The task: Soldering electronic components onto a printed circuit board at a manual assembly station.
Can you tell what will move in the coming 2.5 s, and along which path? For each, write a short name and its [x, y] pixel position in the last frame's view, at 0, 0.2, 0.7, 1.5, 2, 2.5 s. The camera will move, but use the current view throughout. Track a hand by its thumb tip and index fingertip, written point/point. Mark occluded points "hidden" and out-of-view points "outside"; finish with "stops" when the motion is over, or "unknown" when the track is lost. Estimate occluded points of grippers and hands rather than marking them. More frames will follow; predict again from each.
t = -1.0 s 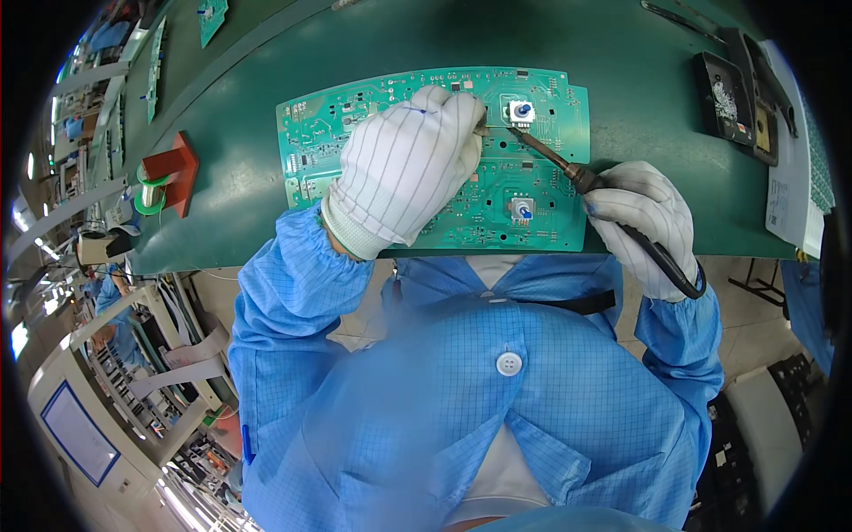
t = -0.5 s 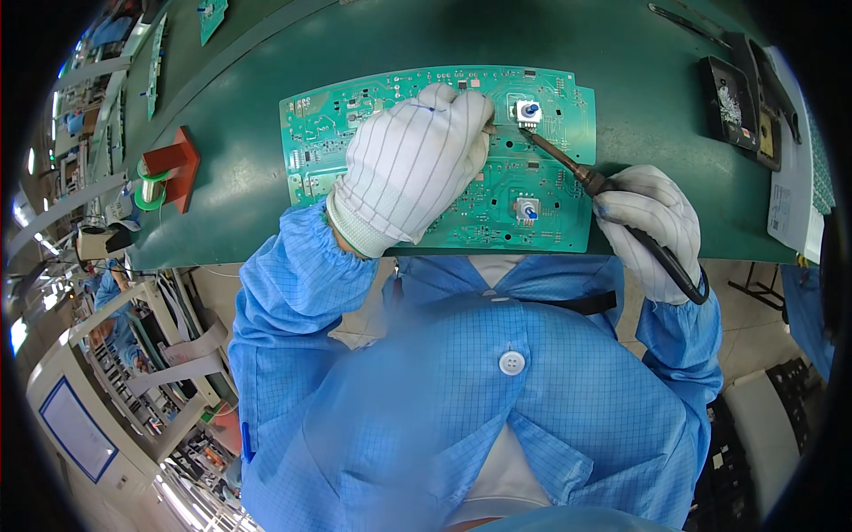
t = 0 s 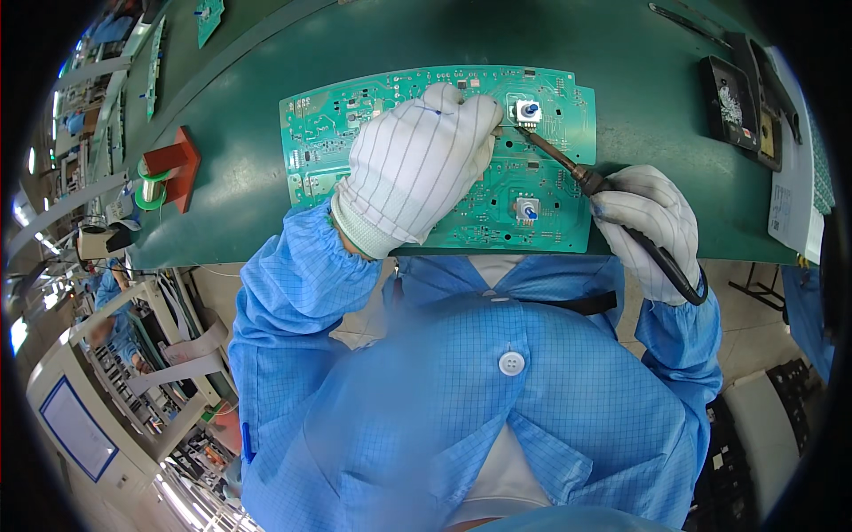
green printed circuit board panel: [438, 156] [438, 147] [441, 91] stops
black-handled soldering iron: [608, 199] [640, 196] [660, 200] [628, 226] stops
thin solder wire: [506, 126] [501, 110] [487, 134] [532, 90] [537, 97] [539, 102]
left hand: [480, 133]/[469, 124] [483, 103]/[471, 95] [455, 152]/[471, 145] [516, 72]/[496, 54] [521, 76]/[497, 54] [522, 84]/[505, 60]
right hand: [599, 223]/[598, 200] [633, 214]/[637, 192] [642, 198]/[658, 174] [599, 206]/[617, 194] stops

